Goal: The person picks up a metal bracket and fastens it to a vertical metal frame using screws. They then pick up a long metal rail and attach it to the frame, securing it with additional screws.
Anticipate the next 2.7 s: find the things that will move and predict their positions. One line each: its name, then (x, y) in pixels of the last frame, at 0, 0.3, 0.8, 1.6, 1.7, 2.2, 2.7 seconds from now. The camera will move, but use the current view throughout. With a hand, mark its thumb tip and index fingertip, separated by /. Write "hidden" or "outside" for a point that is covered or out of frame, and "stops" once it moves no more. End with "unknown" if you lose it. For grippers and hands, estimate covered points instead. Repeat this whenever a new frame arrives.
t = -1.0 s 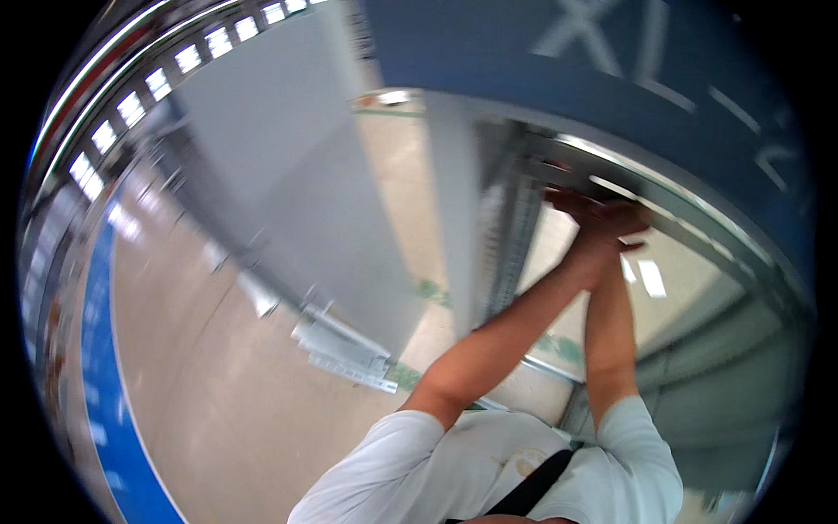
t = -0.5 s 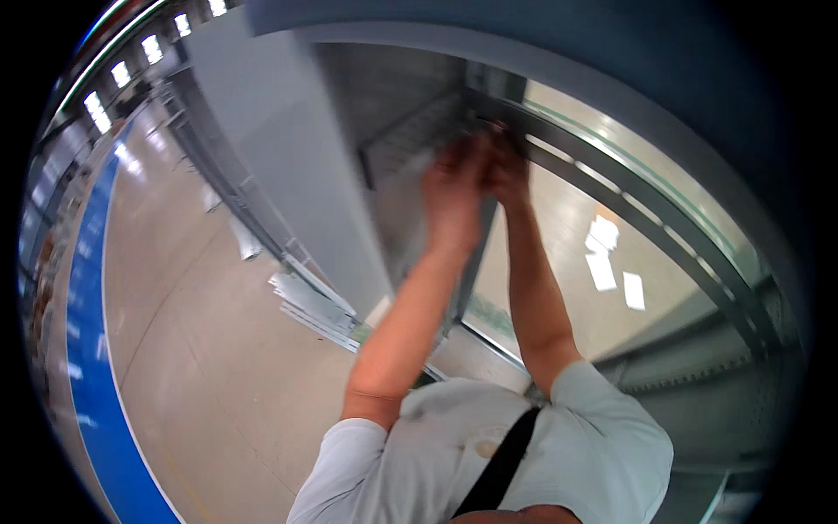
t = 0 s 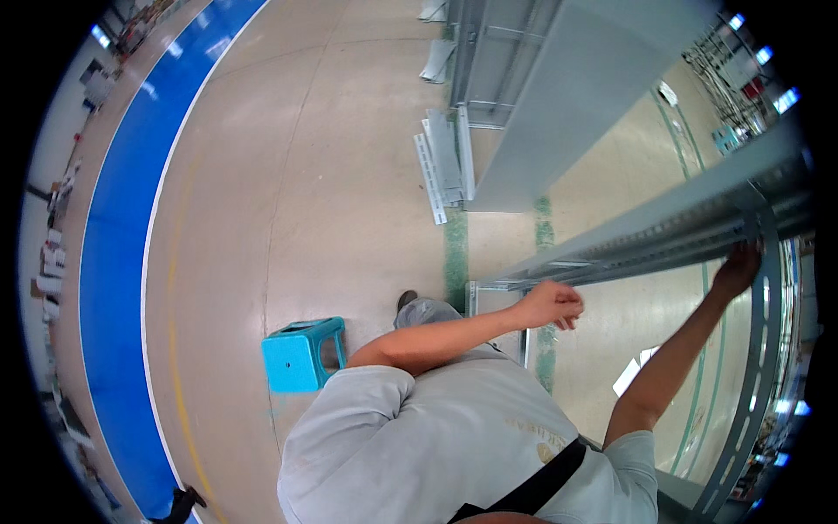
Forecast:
left hand: (576, 307)/(579, 307) (456, 318)/(459, 316) (354, 286)/(356, 286) (406, 312)/(403, 317) (396, 319)/(395, 324) (366, 320)/(367, 324) (377, 301)/(379, 307)
right hand: (750, 248)/(749, 233) (748, 263)/(752, 247) (470, 382)/(474, 379) (433, 446)/(430, 445) (432, 442)/(429, 441) (394, 450)/(390, 450) (381, 432)/(378, 432)

